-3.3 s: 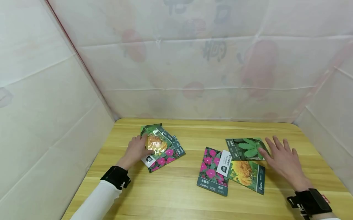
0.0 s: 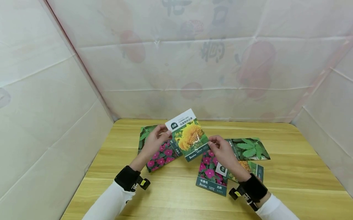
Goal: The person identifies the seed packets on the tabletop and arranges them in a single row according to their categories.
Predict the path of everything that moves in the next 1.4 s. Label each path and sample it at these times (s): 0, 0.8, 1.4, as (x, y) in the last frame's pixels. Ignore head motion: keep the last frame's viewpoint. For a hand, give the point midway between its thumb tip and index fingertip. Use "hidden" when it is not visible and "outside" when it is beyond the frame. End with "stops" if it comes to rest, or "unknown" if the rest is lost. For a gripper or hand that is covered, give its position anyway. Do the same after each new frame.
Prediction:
yellow sunflower seed packet: (188, 135) (186, 133) (175, 132)
left hand: (167, 130) (172, 135) (159, 130)
right hand: (207, 143) (200, 146) (196, 147)

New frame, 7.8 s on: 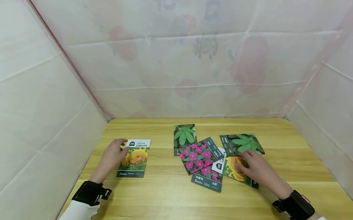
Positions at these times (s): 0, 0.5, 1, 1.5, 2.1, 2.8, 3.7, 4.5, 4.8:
yellow sunflower seed packet: (236, 168) (236, 168) (239, 167) (243, 167) (251, 161) (231, 144) (211, 133) (201, 133) (199, 134)
green mimosa leaf seed packet: (242, 144) (242, 144) (246, 143) (248, 141) (252, 135) stops
left hand: (124, 145) (134, 139) (139, 136) (140, 136) (141, 135) (152, 134) (178, 135) (183, 137) (182, 137)
right hand: (236, 162) (239, 168) (245, 162) (251, 159) (261, 153) (245, 145) (224, 140) (212, 143) (210, 144)

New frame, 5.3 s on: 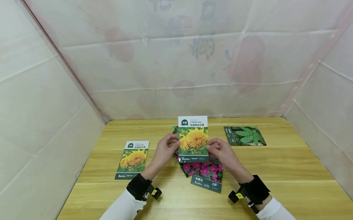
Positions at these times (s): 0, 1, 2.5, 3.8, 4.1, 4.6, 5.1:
yellow sunflower seed packet: (193, 139) (170, 139) (164, 149) (163, 158) (163, 157) (161, 159) (159, 159)
pink periwinkle seed packet: (194, 166) (197, 158) (210, 160) stops
left hand: (177, 141) (153, 140) (148, 150) (161, 162) (165, 168) (161, 171) (161, 166)
right hand: (205, 146) (194, 148) (200, 154) stops

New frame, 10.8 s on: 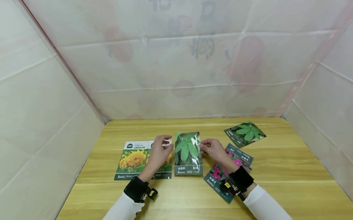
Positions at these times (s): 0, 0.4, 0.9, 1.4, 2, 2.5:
pink periwinkle seed packet: (231, 166) (231, 166) (231, 165) (229, 165) (242, 168) (242, 168)
pink periwinkle seed packet: (223, 180) (223, 180) (223, 180) (226, 180) (244, 184) (245, 183)
left hand: (169, 141) (170, 144) (184, 165) (183, 167) (179, 160) unknown
right hand: (198, 146) (196, 150) (199, 150) (210, 161) (222, 168) unknown

